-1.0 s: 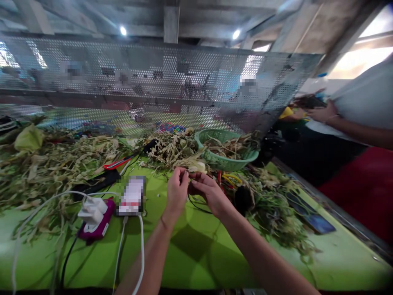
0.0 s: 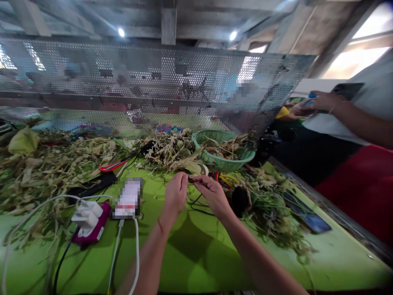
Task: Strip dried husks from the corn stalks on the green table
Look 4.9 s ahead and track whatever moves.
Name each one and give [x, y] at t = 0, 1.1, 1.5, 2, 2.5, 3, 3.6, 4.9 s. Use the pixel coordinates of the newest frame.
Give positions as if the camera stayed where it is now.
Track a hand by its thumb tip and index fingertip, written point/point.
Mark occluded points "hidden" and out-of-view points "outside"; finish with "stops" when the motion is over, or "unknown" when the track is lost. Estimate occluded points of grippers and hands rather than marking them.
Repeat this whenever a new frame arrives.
pale dried corn husk piece: [193, 167] [199, 168] [206, 172] [208, 175] [201, 172] [195, 164] [198, 187] [195, 211]
thin black thread: [195, 202] [198, 200] [199, 202] [199, 202] [197, 205] [198, 203] [205, 200] [201, 198]
left hand: [186, 176]/[189, 182] [190, 182]/[191, 182] [192, 184]/[193, 186] [197, 182]/[195, 183] [195, 184]/[193, 184] [192, 181]/[189, 180] [194, 184]/[193, 183] [193, 193]/[194, 189]
right hand: [195, 183]/[191, 182] [196, 183]/[193, 182] [198, 181]/[195, 182] [198, 181]/[196, 181] [196, 184]/[196, 185] [196, 187]/[197, 188] [201, 184]/[202, 184] [200, 187]/[198, 187]

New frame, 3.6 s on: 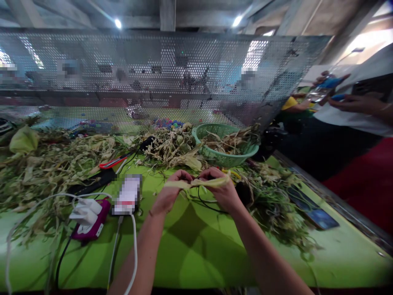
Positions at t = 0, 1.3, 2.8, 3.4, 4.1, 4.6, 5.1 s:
pale dried corn husk piece: [196, 184] [194, 208] [193, 208] [194, 206] stops
left hand: [192, 181]/[192, 180] [192, 189]/[193, 186] [195, 183]/[193, 179] [193, 182]/[190, 178] [193, 184]/[192, 177] stops

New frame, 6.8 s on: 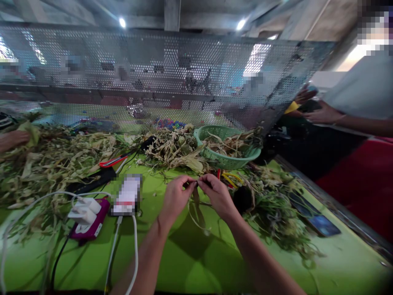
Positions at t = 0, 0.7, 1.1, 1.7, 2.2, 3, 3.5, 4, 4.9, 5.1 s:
pale dried corn husk piece: [196, 206] [195, 206] [180, 201] [191, 207] [191, 210] [192, 218] [184, 212] [176, 206] [195, 213] [193, 213]
thin black thread: [203, 200] [203, 201] [195, 183] [198, 195] [197, 193] [198, 191] [198, 192] [192, 182] [200, 195] [201, 195]
left hand: [195, 183]/[195, 183] [190, 180]/[190, 184] [187, 179]/[188, 181] [191, 181]/[192, 183] [193, 186]/[191, 182] [193, 186]/[198, 186] [194, 187]/[202, 186] [180, 177]/[182, 176] [195, 188]/[196, 187] [195, 187]/[195, 186]

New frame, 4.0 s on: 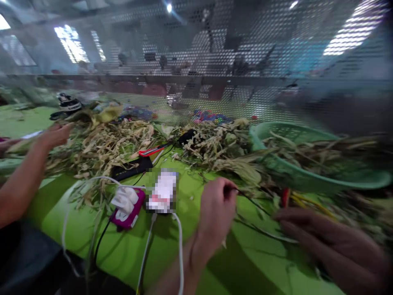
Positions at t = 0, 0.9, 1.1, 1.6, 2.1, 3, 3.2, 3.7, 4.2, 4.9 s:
pale dried corn husk piece: [226, 229] [259, 253] [254, 251] [257, 250] [257, 248] [259, 248] [261, 246] [260, 245] [260, 241] [250, 201]
thin black thread: [256, 204] [268, 227] [268, 227] [267, 227] [266, 227] [259, 220] [260, 220] [261, 220] [259, 209] [263, 226]
left hand: [234, 191]/[238, 190] [259, 213]/[260, 212] [260, 213]/[258, 211] [255, 209]/[252, 206] [255, 211]/[249, 204] [248, 209]/[257, 205] [250, 209]/[257, 204] [248, 210]/[258, 205] [249, 205]/[252, 203] [246, 208]/[246, 203]

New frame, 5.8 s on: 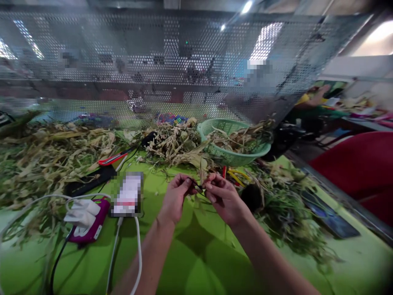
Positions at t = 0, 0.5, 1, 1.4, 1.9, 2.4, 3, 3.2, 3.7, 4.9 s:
pale dried corn husk piece: [201, 176] [203, 177] [201, 181] [195, 180] [196, 186] [197, 190] [186, 194] [188, 195] [187, 207] [182, 204]
red-handled scissors: [225, 172] [225, 172] [225, 172] [225, 172] [225, 172] [225, 172] hidden hidden hidden [228, 181]
thin black thread: [200, 191] [204, 190] [205, 190] [199, 185] [197, 182] [197, 183] [200, 178] [203, 179] [199, 196] [202, 202]
left hand: [194, 179]/[191, 182] [204, 187]/[200, 180] [204, 187]/[201, 184] [198, 184]/[198, 181] [197, 183]/[196, 182] [195, 183]/[197, 182] [184, 176]/[183, 175] [187, 177]/[184, 177] [199, 185]/[194, 188] [189, 177]/[186, 178]
right hand: [206, 184]/[210, 180] [209, 180]/[211, 176] [207, 180]/[208, 178] [202, 185]/[201, 179] [201, 185]/[203, 184] [202, 185]/[205, 184] [216, 177]/[219, 178] [220, 175]/[220, 172] [201, 186]/[200, 181] [230, 176]/[225, 172]

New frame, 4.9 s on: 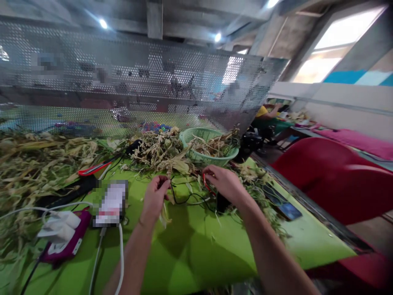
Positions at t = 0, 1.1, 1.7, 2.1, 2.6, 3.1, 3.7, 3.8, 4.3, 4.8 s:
pale dried corn husk piece: [165, 205] [160, 201] [158, 202] [158, 201] [161, 201] [166, 197] [166, 196] [166, 196] [167, 198] [169, 202]
red-handled scissors: [206, 181] [206, 183] [206, 172] [232, 169] [233, 186] [200, 209] [198, 211] [198, 211] [195, 208] [192, 199]
thin black thread: [183, 201] [175, 202] [175, 202] [176, 202] [176, 202] [177, 200] [175, 199] [175, 199] [177, 196] [178, 196]
left hand: [171, 179]/[169, 180] [162, 177]/[162, 178] [162, 176]/[161, 178] [160, 177]/[159, 178] [160, 177]/[160, 177] [163, 178]/[163, 178] [163, 177]/[162, 177] [163, 177]/[162, 177] [166, 179]/[164, 181] [168, 183]/[168, 184]
right hand: [207, 176]/[203, 174] [210, 178]/[206, 170] [210, 176]/[206, 168] [232, 175]/[226, 165] [228, 198]/[225, 181] [198, 224]/[192, 198] [193, 216]/[184, 204] [193, 216]/[184, 205] [187, 209]/[185, 197] [191, 203]/[188, 190]

